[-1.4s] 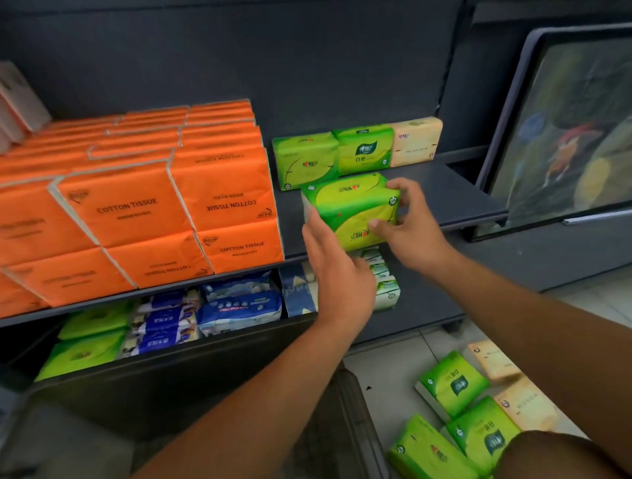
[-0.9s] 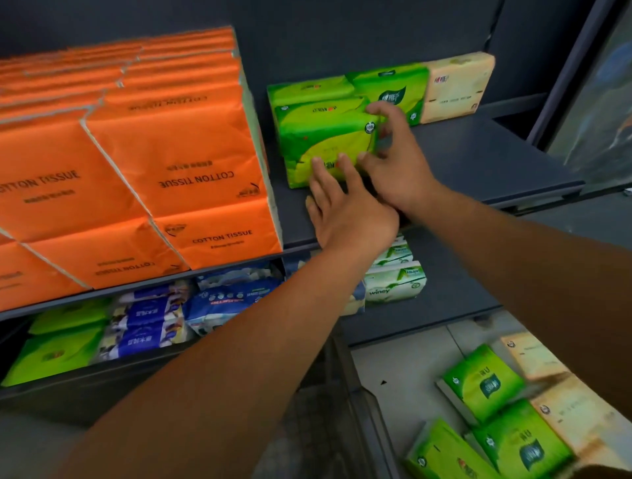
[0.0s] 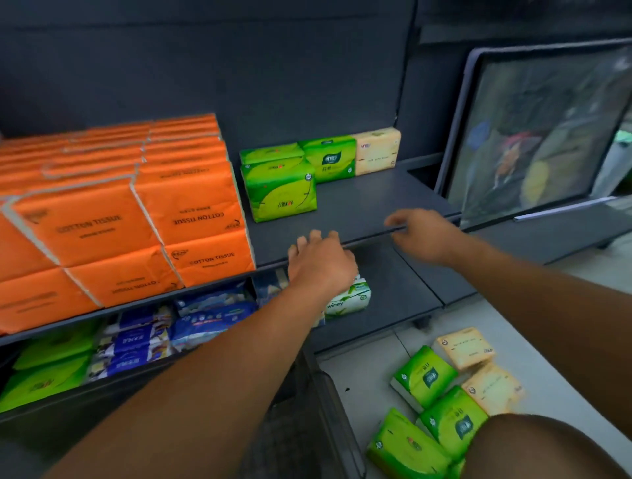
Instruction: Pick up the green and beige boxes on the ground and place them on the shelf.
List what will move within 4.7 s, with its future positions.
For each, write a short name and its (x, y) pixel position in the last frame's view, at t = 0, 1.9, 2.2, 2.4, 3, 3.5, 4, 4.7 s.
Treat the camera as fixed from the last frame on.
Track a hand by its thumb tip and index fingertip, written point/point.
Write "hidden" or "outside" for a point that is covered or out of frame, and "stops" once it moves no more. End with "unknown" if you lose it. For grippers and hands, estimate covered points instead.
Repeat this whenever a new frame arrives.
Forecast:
lime green tissue pack with red logo: (407, 449) hidden (413, 377) (416, 334) (339, 226) (297, 216) (292, 210) (283, 213)

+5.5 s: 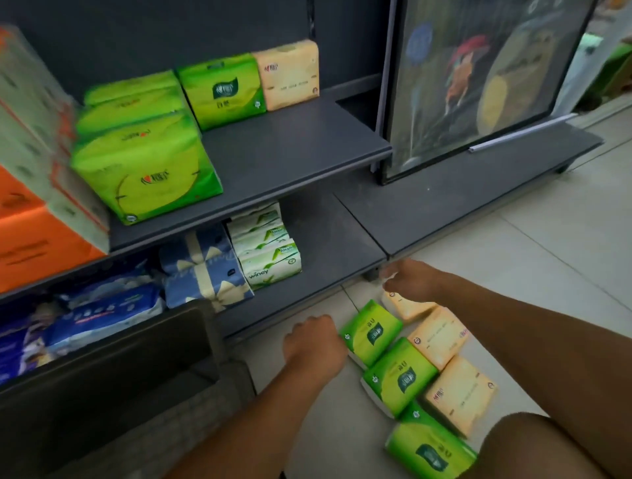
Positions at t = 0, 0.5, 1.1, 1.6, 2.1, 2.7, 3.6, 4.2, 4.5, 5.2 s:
green tissue pack with leaf logo: (370, 333) (365, 333) (359, 315) (357, 272) (290, 155) (235, 115) (224, 93) stops
left hand: (333, 332)/(330, 320) (352, 345)/(350, 347) (336, 323)/(340, 314) (328, 298)/(317, 264) (292, 207)/(246, 144) (300, 166)/(258, 133) (285, 151)/(263, 148) (329, 226)/(309, 222) (348, 295)/(343, 292) (372, 376)/(363, 381)
right hand: (385, 286)/(388, 283) (373, 315)/(375, 308) (380, 308)/(378, 292) (384, 252)/(388, 232) (328, 158)/(334, 108) (268, 122)/(264, 83) (302, 125)/(297, 102) (399, 211)/(390, 191) (433, 267)/(427, 255) (398, 344)/(408, 342)

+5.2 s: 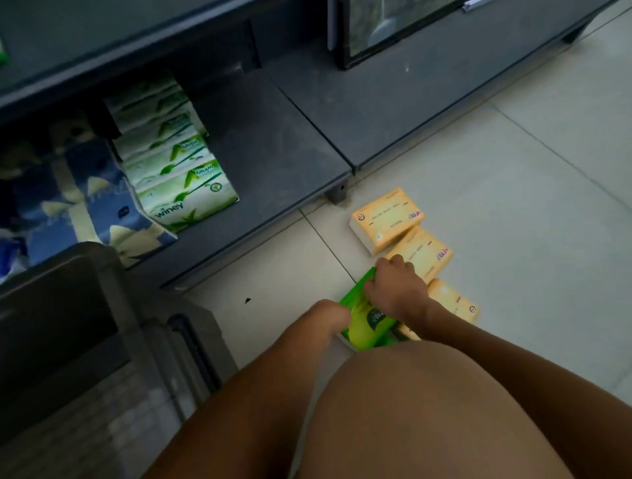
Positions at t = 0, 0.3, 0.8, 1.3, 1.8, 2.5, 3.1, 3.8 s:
green tissue pack with leaf logo: (366, 314) (357, 322) (330, 243) (202, 41) outside outside outside outside
left hand: (340, 316)/(331, 320) (341, 320)/(338, 322) (306, 255)/(302, 243) (136, 141)/(77, 20) (27, 17)/outside (135, 6)/outside outside (326, 278)/(329, 284)
right hand: (369, 277)/(381, 273) (363, 292)/(371, 278) (351, 214)/(362, 189) outside outside outside outside (484, 256)/(476, 226)

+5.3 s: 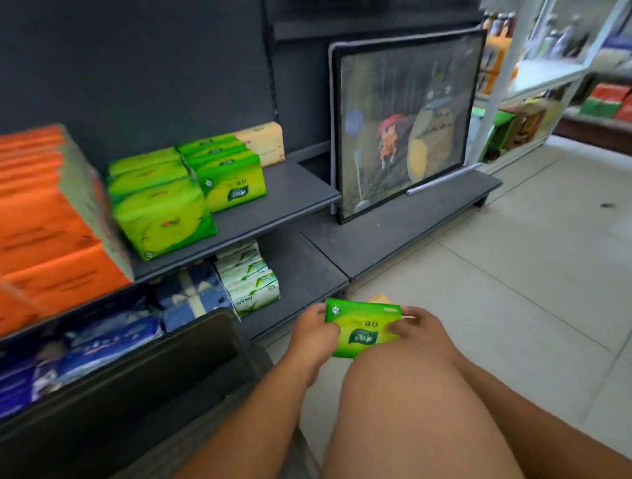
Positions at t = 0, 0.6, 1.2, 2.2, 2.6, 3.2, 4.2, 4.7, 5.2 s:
green tissue pack with leaf logo: (363, 328) (271, 185) (257, 196) (235, 196) stops
beige tissue pack: (380, 299) (380, 299) (380, 299) (380, 299) (380, 299) (375, 307) (368, 306) (357, 240) (326, 172)
left hand: (334, 334)/(345, 316) (241, 218)/(209, 163) (259, 226)/(219, 184) (276, 239)/(265, 215) (312, 281)/(312, 265) (364, 320)/(360, 311) (357, 319)/(351, 303) (340, 259)/(330, 230) (315, 203)/(299, 167)
right hand: (387, 329)/(392, 316) (311, 179)/(318, 149) (272, 199)/(280, 160) (299, 201)/(299, 183) (377, 257)/(377, 252) (389, 295)/(389, 289) (388, 303)/(382, 293) (378, 241)/(376, 217) (341, 181)/(343, 153)

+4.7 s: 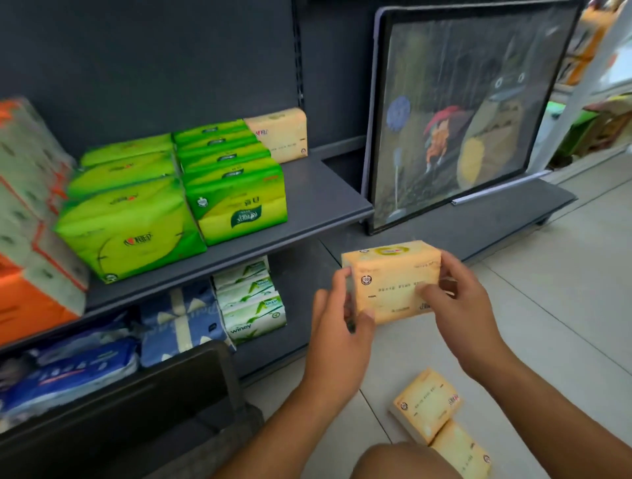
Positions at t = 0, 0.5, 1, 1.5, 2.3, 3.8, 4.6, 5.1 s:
beige tissue pack: (393, 282) (358, 180) (321, 159) (302, 145) (290, 133) stops
beige tissue pack: (426, 405) (426, 405) (426, 405) (426, 405) (426, 405) (418, 402) (410, 289) (367, 199)
left hand: (367, 307)/(356, 265) (338, 224)/(321, 173) (343, 208)/(319, 174) (320, 177)/(297, 158) (328, 185)/(307, 175) (399, 412)/(402, 419) (380, 301)/(372, 278) (332, 214)/(316, 184)
right hand: (423, 284)/(422, 250) (378, 194)/(384, 156) (332, 174)/(339, 137) (321, 157)/(311, 126) (363, 179)/(353, 154) (440, 385)/(442, 392) (434, 278)/(426, 260) (392, 198)/(398, 172)

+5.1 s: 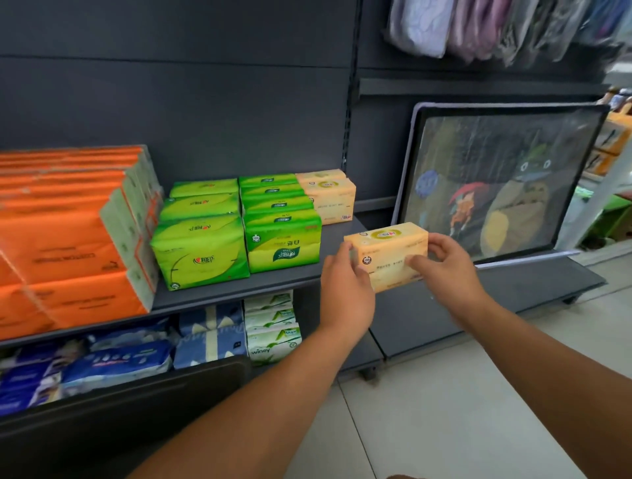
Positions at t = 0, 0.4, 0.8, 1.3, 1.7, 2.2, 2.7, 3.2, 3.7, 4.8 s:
beige tissue pack: (388, 256) (366, 233) (344, 216) (338, 210) stops
beige tissue pack: outside outside outside outside outside outside outside outside (423, 360) (360, 237)
left hand: (357, 264)/(347, 237) (374, 258)/(351, 219) (363, 257)/(342, 225) (358, 253)/(338, 222) (363, 267)/(355, 234) (388, 327)/(394, 306) (400, 464)/(397, 458) outside (372, 378)/(385, 347) (354, 297)/(344, 242)
right hand: (409, 258)/(416, 237) (382, 246)/(399, 216) (357, 228)/(365, 204) (358, 225)/(358, 200) (385, 232)/(376, 207) (441, 303)/(432, 282) (467, 468)/(463, 464) outside (430, 355)/(435, 352) (373, 242)/(380, 226)

